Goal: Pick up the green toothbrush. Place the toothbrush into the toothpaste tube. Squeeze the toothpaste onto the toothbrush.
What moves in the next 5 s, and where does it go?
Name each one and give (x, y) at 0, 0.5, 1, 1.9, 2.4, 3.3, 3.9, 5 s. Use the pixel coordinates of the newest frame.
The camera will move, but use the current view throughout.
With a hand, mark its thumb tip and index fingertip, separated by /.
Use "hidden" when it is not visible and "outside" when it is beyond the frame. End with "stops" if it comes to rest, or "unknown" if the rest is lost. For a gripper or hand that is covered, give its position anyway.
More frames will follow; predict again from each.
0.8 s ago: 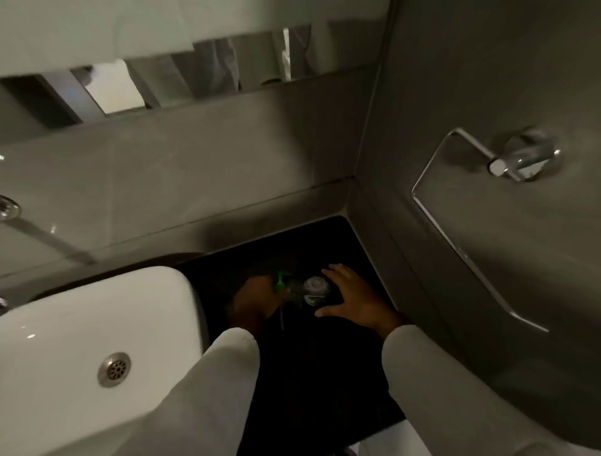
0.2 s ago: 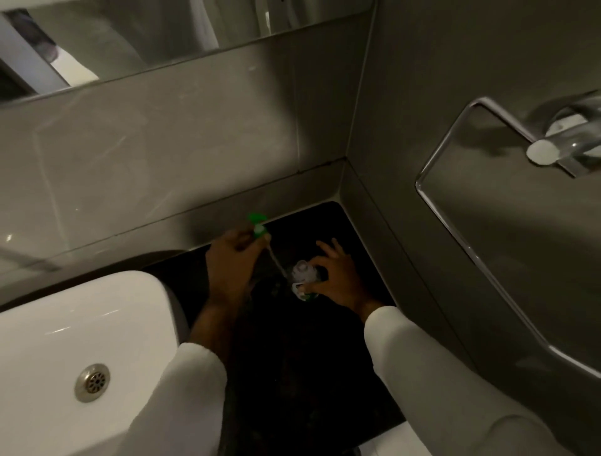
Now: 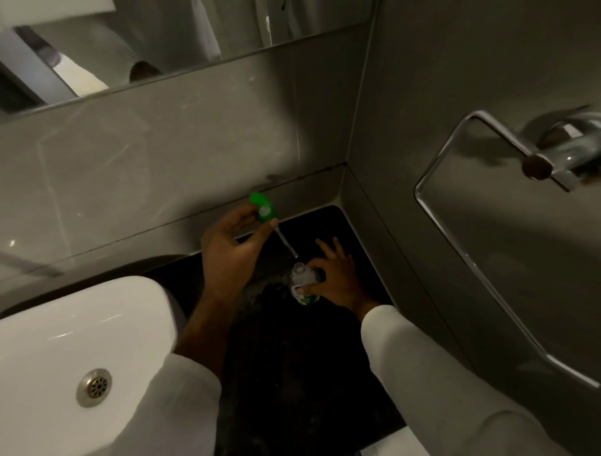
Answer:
green soap pump with dip tube: (266, 212) (286, 233) (304, 264) (306, 264) (302, 266) (302, 267) (301, 269) (299, 272)
left hand: (275, 223)/(264, 208) (293, 247)/(285, 231) (307, 276)/(312, 267) (311, 277)/(293, 242) (313, 278)/(297, 246) (312, 278)/(298, 250) (308, 282)/(304, 254) (313, 282)/(306, 270)

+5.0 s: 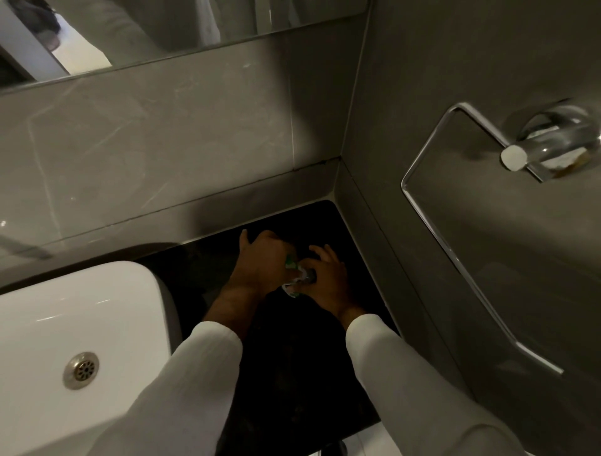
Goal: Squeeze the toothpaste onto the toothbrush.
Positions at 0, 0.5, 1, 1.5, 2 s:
left hand: (303, 273)/(297, 260) (300, 276)/(291, 263) (289, 264)/(289, 249) (295, 262)/(285, 255) (295, 269)/(285, 271)

